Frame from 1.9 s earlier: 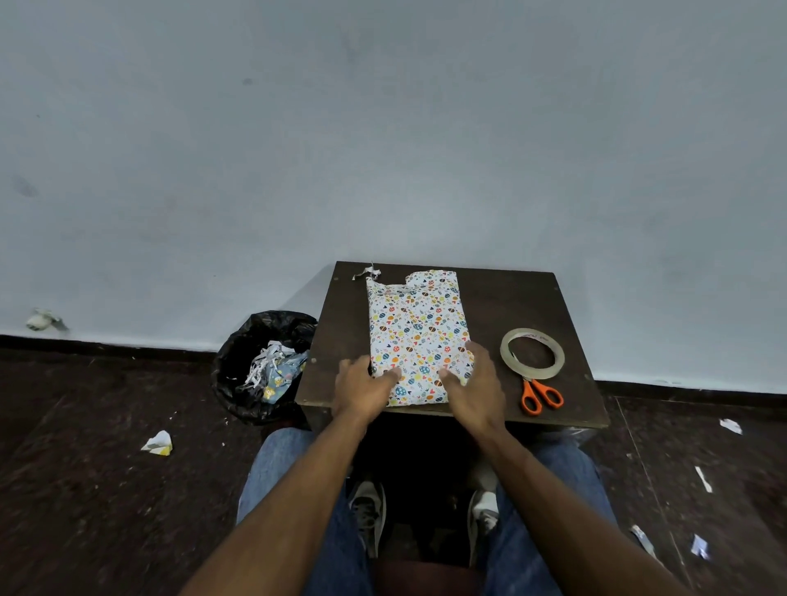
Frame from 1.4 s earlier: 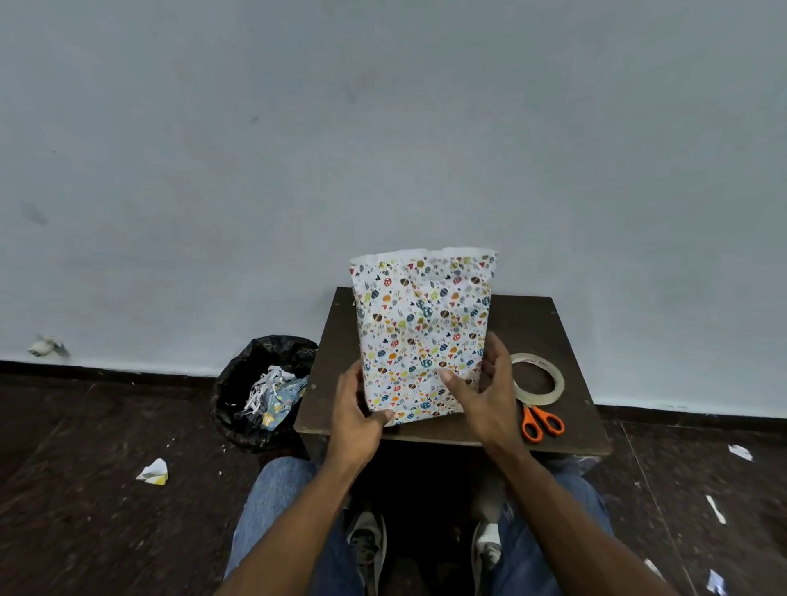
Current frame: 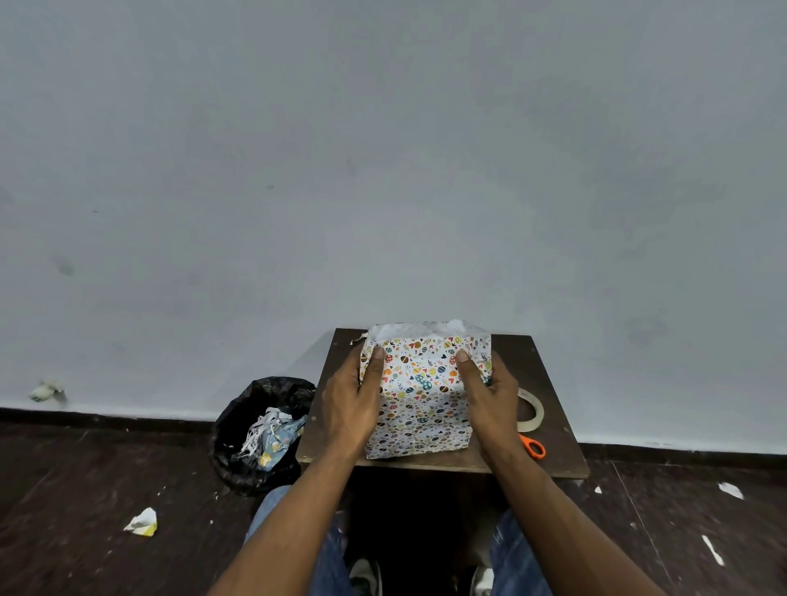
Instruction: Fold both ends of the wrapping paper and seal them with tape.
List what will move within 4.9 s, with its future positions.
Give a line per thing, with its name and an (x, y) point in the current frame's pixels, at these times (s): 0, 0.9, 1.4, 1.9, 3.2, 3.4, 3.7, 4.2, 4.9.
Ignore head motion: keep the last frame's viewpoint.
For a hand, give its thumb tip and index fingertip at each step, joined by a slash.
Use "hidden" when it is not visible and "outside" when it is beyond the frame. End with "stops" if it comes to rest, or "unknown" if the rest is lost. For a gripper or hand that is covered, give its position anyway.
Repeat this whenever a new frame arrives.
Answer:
left hand: (382, 347)/(378, 335) (385, 357)/(390, 345) (380, 353)/(362, 327) (378, 356)/(369, 334) (388, 358)/(368, 338) (399, 363)/(366, 339) (427, 358)/(347, 322) (407, 374)/(357, 345) (385, 380)/(385, 351)
right hand: (460, 353)/(459, 340) (462, 353)/(460, 342) (466, 357)/(471, 336) (464, 361)/(467, 339) (461, 367)/(459, 362) (459, 364)/(478, 346) (458, 368)/(468, 343) (453, 367)/(455, 349) (453, 371)/(449, 350)

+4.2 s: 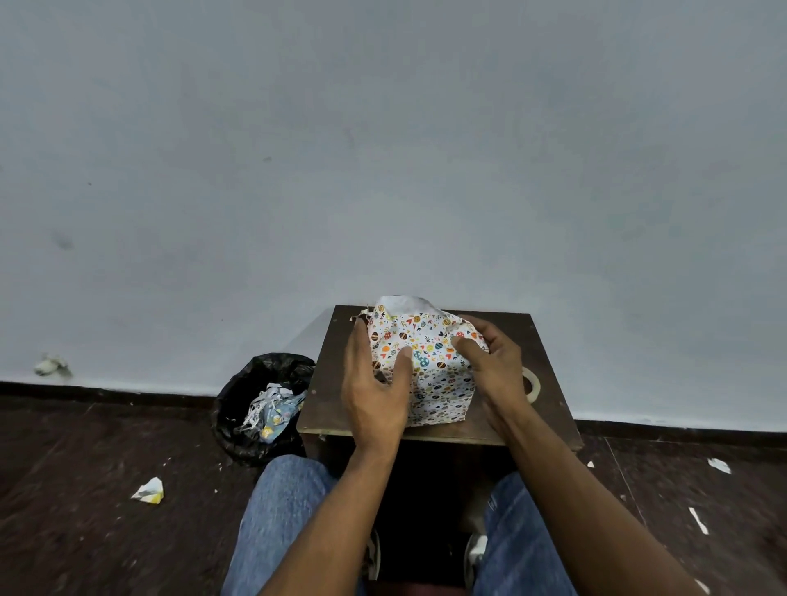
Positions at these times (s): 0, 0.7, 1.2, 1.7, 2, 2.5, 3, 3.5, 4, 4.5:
box in colorful patterned wrapping paper: (428, 364) (419, 370) stops
left hand: (405, 347)/(356, 318) (384, 352)/(384, 325) (396, 362)/(405, 337) (392, 356)/(407, 339) (385, 338)/(404, 316) (378, 349)/(404, 327) (378, 356)/(403, 333) (373, 351)/(396, 334) (375, 355)/(397, 329) (372, 355)/(394, 335)
right hand: (451, 341)/(454, 322) (451, 345)/(448, 324) (452, 353)/(438, 338) (450, 350)/(437, 341) (452, 334)/(436, 320) (460, 334)/(442, 315) (462, 334)/(447, 332) (464, 349)/(453, 346) (452, 347)/(449, 319) (459, 350)/(451, 327)

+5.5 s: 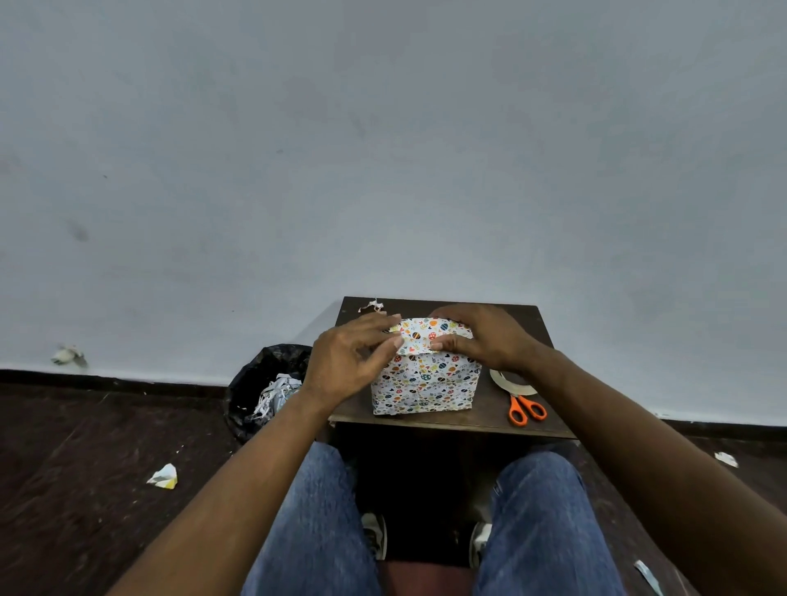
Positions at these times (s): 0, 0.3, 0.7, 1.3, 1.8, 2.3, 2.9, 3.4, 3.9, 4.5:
box in colorful patterned wrapping paper: (425, 366) (424, 367) (423, 366) (426, 369) (426, 370) (434, 339) (432, 348) (458, 334) (451, 343) (439, 357)
small white and yellow packet: hidden hidden hidden hidden hidden (400, 376) (405, 368) (408, 363) (370, 333) (368, 335)
left hand: (398, 338)/(400, 334) (401, 339)/(394, 323) (401, 339)/(406, 315) (415, 358)/(404, 340) (415, 360)/(403, 342) (413, 322)/(388, 271) (400, 381)/(386, 367) (422, 402)/(425, 378) (379, 362)/(382, 347) (420, 381)/(401, 361)
right hand: (431, 339)/(430, 319) (431, 338)/(430, 320) (426, 343)/(428, 318) (427, 348)/(430, 327) (427, 355)/(433, 333) (440, 319)/(461, 327) (443, 360)/(441, 361) (471, 345)/(473, 348) (454, 357)/(462, 361) (422, 377)/(420, 389)

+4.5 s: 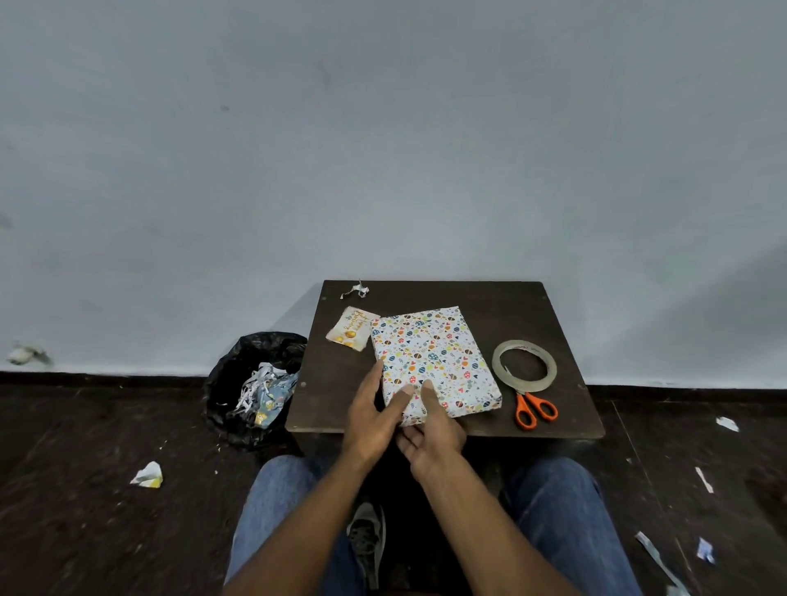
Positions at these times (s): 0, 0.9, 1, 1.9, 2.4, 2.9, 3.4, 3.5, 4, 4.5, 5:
box in colorful patterned wrapping paper: (434, 362) (426, 379) (427, 380) (432, 404) stops
roll of clear tape: (524, 365) (524, 365) (524, 365) (522, 364) (511, 366) (465, 387) (462, 390) (462, 389) (460, 400) (446, 413) (451, 429)
left hand: (413, 390)/(391, 360) (409, 405)/(379, 368) (410, 405)/(383, 371) (422, 450)/(429, 417) (422, 445)/(430, 415) (421, 431)/(430, 406) (435, 401)/(438, 392) (436, 403)/(443, 397) (425, 406)/(428, 414) (423, 390)/(419, 397) (433, 395)/(441, 383)
right hand: (415, 381)/(413, 392) (454, 418)/(447, 407) (454, 432)/(445, 407) (508, 389)/(511, 377) (493, 387)/(497, 385) (456, 424)/(456, 414) (455, 420)/(457, 415) (452, 418)/(452, 413) (441, 435)/(450, 423) (431, 412)/(438, 390) (440, 405)/(437, 402)

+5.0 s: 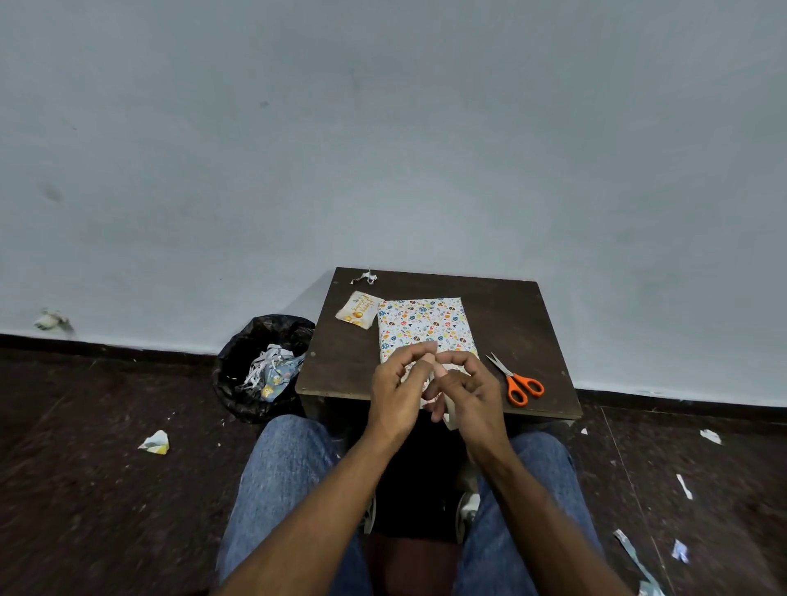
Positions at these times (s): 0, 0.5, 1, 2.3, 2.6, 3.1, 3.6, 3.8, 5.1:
roll of clear tape: (443, 387) (436, 385) (433, 382) (421, 384) (419, 386) (418, 387) (421, 394) (428, 397) (433, 394)
orange-handled scissors: (515, 380) (515, 380) (515, 380) (509, 377) (508, 385) (490, 362) (464, 376) (464, 375) (515, 373)
left hand: (430, 357)/(437, 349) (436, 361)/(444, 359) (435, 345)/(442, 344) (420, 355)/(426, 315) (419, 353)/(427, 314) (422, 352)/(429, 317) (423, 357)/(435, 323) (429, 363)/(443, 327) (429, 357)/(433, 313)
right hand: (435, 366)/(433, 363) (435, 366)/(434, 366) (439, 363)/(435, 362) (513, 390)/(536, 382) (514, 398)/(533, 391) (498, 381)/(503, 388) (466, 403)/(497, 392) (465, 401)/(497, 390) (512, 396)/(531, 400)

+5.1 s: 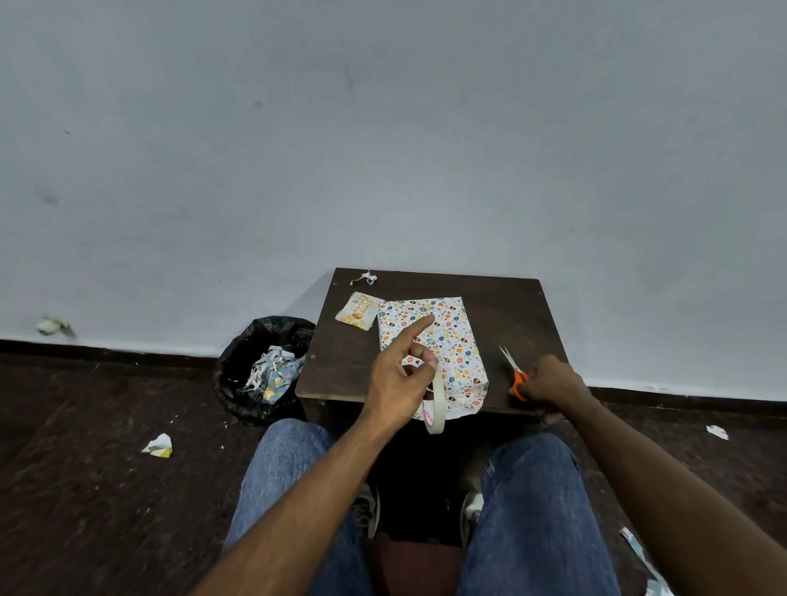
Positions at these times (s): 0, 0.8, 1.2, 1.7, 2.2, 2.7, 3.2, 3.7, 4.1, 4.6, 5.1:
box in colorful patterned wrapping paper: (433, 351) (433, 351) (433, 351) (433, 351) (433, 351) (433, 351) (433, 351) (433, 351) (433, 351) (426, 343) (422, 330)
roll of clear tape: (433, 401) (437, 396) (439, 369) (463, 341) (454, 345) (521, 339) (522, 352) stops
left hand: (430, 360)/(433, 315) (429, 365)/(427, 309) (429, 358)/(414, 296) (438, 340)/(392, 293) (435, 340)/(394, 298) (422, 362)/(421, 334) (425, 367)/(422, 341) (417, 370)/(420, 342) (403, 387)/(407, 347) (425, 400)/(420, 400) (422, 371)/(413, 378)
right hand: (515, 397)/(534, 400) (480, 367)/(488, 375) (435, 367)/(444, 383) (439, 358)/(450, 371) (436, 371)/(439, 373) (518, 358)/(521, 359) (474, 342)/(473, 344) (418, 357)/(416, 360) (427, 359)/(429, 365) (465, 350)/(464, 354) (471, 359)/(469, 363)

